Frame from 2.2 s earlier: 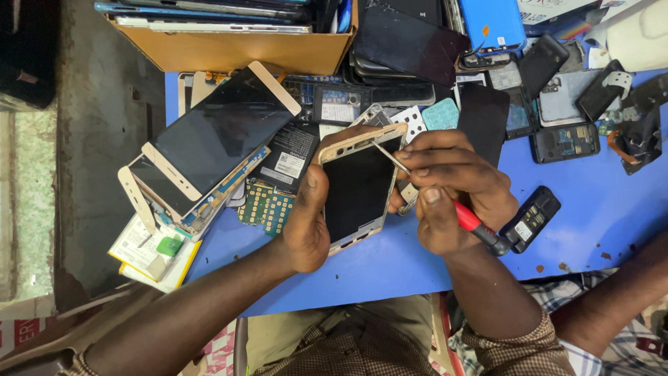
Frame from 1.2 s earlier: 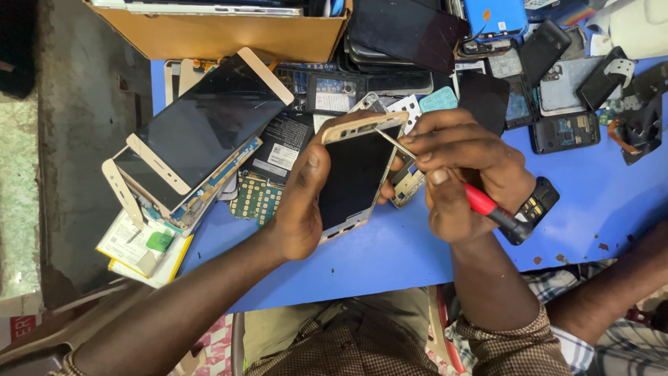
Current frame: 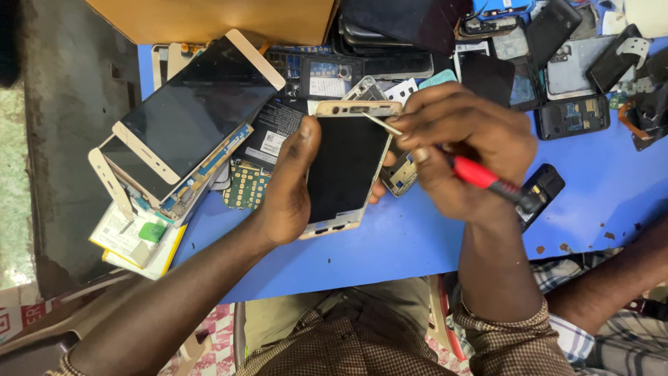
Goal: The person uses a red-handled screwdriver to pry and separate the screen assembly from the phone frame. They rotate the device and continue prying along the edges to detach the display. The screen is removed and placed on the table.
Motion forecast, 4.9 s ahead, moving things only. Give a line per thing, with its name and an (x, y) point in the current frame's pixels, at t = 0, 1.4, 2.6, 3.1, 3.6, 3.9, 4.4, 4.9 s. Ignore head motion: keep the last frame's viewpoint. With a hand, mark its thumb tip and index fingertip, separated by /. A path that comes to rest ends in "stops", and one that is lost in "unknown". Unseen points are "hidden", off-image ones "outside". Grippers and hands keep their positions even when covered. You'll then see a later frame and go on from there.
red and black screwdriver: (461, 167) (468, 185) (489, 165) (488, 159) (413, 190) (394, 196) (453, 196) (472, 183)
left hand: (303, 119)/(375, 131) (306, 134)/(382, 122) (315, 127)/(381, 124) (327, 125)/(377, 137) (294, 119)/(361, 119) (290, 114)/(348, 102) (294, 134)/(379, 125) (305, 131)/(379, 121)
right hand: (412, 140)/(412, 137) (432, 157)/(429, 148) (448, 146)/(442, 133) (436, 137)/(435, 135) (372, 151)/(376, 144) (371, 146)/(368, 145) (418, 164)/(419, 156) (427, 152)/(428, 143)

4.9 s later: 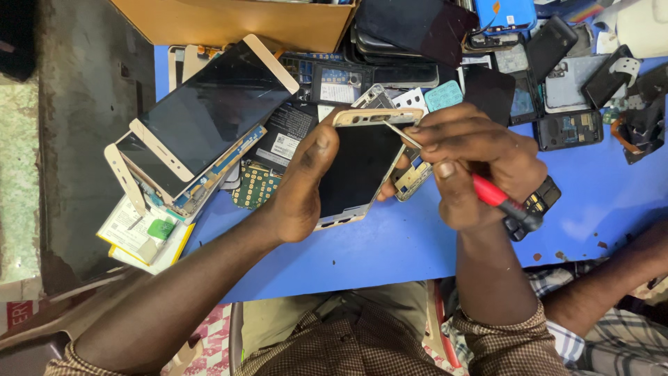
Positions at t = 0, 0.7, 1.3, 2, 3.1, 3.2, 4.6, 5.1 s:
gold phone frame with black panel: (358, 169) (356, 143) (355, 143) (351, 151) (357, 150) (356, 150) (348, 152) (355, 153)
red and black screwdriver: (476, 185) (539, 147) (467, 143) (460, 144) (464, 161) (459, 166) (416, 184) (459, 173)
left hand: (322, 131)/(387, 126) (402, 181)/(360, 84) (348, 109)/(351, 96) (357, 120)/(361, 92) (362, 126)/(366, 103) (360, 128)/(364, 101) (348, 122)/(352, 104) (360, 131)/(364, 113)
right hand: (435, 155)/(435, 147) (575, 122)/(531, 119) (425, 116)/(432, 111) (412, 127)/(419, 119) (411, 135)/(422, 125) (407, 137)/(419, 132) (374, 142)/(384, 141) (411, 148)/(417, 138)

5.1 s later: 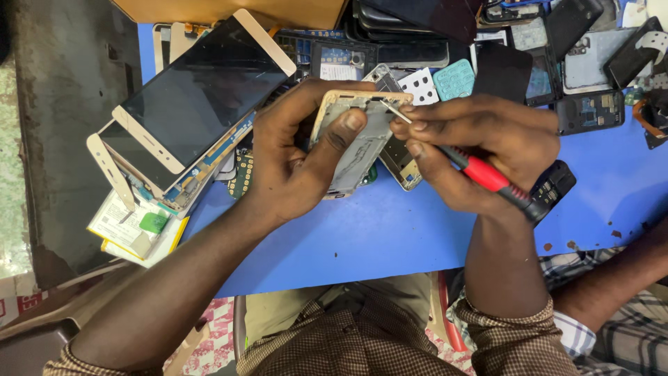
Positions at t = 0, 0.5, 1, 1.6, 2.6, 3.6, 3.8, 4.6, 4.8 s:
gold phone frame with black panel: (355, 144) (354, 147) (352, 143) (351, 142) (352, 143) (357, 135) (383, 154) (356, 92) (359, 91)
red and black screwdriver: (470, 166) (478, 166) (473, 160) (474, 161) (480, 156) (498, 160) (569, 144) (511, 125) (521, 117)
left hand: (360, 120)/(364, 99) (359, 123)/(365, 102) (358, 117)/(360, 97) (355, 118)/(360, 97) (360, 124)/(364, 103) (363, 120)/(366, 95) (369, 153)/(390, 143) (387, 188)/(377, 216) (330, 147)/(324, 152)
right hand: (416, 138)/(424, 128) (415, 141)/(428, 130) (417, 135)/(426, 126) (416, 133)/(428, 125) (417, 132)/(428, 125) (439, 137)/(442, 124) (538, 127)/(522, 114) (432, 134)/(462, 99) (440, 119)/(478, 92)

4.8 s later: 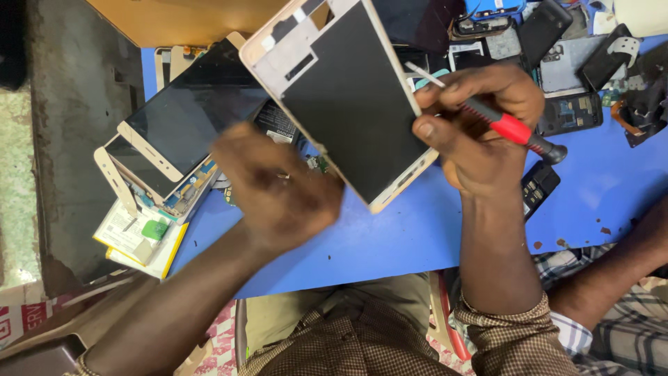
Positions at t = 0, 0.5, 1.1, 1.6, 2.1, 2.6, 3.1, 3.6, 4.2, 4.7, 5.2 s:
gold phone frame with black panel: (342, 99) (347, 78) (356, 77) (323, 59) (269, 82) (266, 97) (263, 99) (266, 99) (276, 100) (285, 100) (344, 73)
red and black screwdriver: (495, 118) (486, 121) (479, 122) (471, 161) (450, 161) (433, 166) (460, 142) (464, 144) (469, 138) (467, 135) (480, 147)
left hand: (317, 153)/(311, 158) (348, 154)/(359, 134) (344, 131)/(364, 121) (348, 128)/(345, 99) (352, 127)/(349, 117) (355, 132)/(359, 138) (351, 132)/(358, 127) (350, 134)/(360, 123) (354, 142)/(358, 131) (359, 145)/(364, 135) (343, 131)/(343, 109)
right hand: (420, 122)/(453, 96) (416, 97)/(449, 81) (408, 102)/(441, 87) (423, 134)/(413, 125) (400, 134)/(398, 121) (387, 131)/(392, 131) (401, 116)/(401, 116) (413, 122)/(409, 119) (415, 129)/(407, 126) (418, 131)/(409, 126) (428, 143)/(424, 118)

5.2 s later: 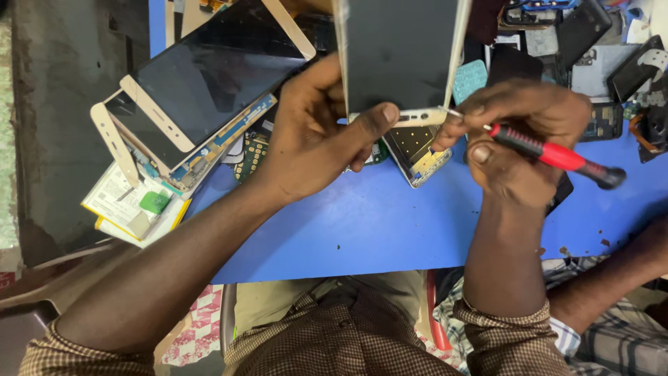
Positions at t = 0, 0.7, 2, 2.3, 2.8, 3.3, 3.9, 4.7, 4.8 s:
gold phone frame with black panel: (399, 47) (442, 75) (420, 93) (425, 93) (426, 89) (435, 77) (441, 75) (440, 80) (441, 82)
red and black screwdriver: (536, 149) (460, 191) (453, 169) (458, 163) (466, 159) (479, 147) (484, 145) stops
left hand: (388, 114)/(387, 89) (366, 77)/(372, 123) (365, 76)/(368, 116) (369, 80)/(371, 120) (380, 82)/(369, 133) (381, 86)/(386, 97) (376, 84)/(379, 96) (382, 87)/(382, 95) (382, 88)/(383, 94)
right hand: (476, 138)/(476, 110) (400, 157)/(405, 141) (388, 151)/(387, 142) (392, 151)/(390, 144) (401, 138)/(401, 134) (414, 124)/(416, 121) (415, 122)/(418, 123) (417, 127)/(417, 130) (423, 129)/(423, 128)

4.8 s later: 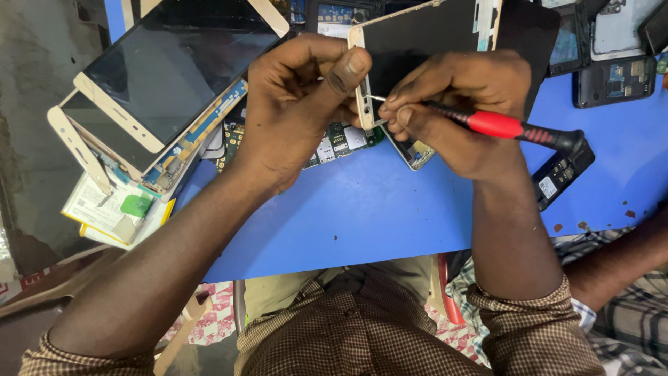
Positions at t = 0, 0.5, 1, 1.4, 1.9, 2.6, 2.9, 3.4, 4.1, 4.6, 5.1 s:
gold phone frame with black panel: (424, 50) (416, 71) (415, 71) (411, 69) (402, 72) (408, 70) (410, 75) (407, 76) (390, 67) (404, 44) (409, 52)
red and black screwdriver: (477, 121) (475, 116) (469, 117) (465, 116) (430, 158) (445, 144) (459, 124) (442, 132) (399, 173) (442, 127) (449, 100)
left hand: (357, 63)/(362, 69) (361, 66)/(372, 73) (360, 65)/(369, 72) (359, 63)/(369, 71) (347, 55)/(356, 74) (351, 61)/(361, 71) (358, 67)/(366, 74) (351, 66)/(362, 70) (339, 55)/(351, 68) (343, 60)/(350, 56) (337, 60)/(349, 54)
right hand: (409, 106)/(408, 104) (406, 110)/(403, 110) (397, 104)/(394, 103) (397, 103)/(395, 107) (378, 119)/(374, 113) (383, 115)/(381, 111) (390, 108)/(392, 109) (380, 113)/(375, 108) (355, 126)/(352, 116) (389, 105)/(384, 92) (382, 92)/(394, 78)

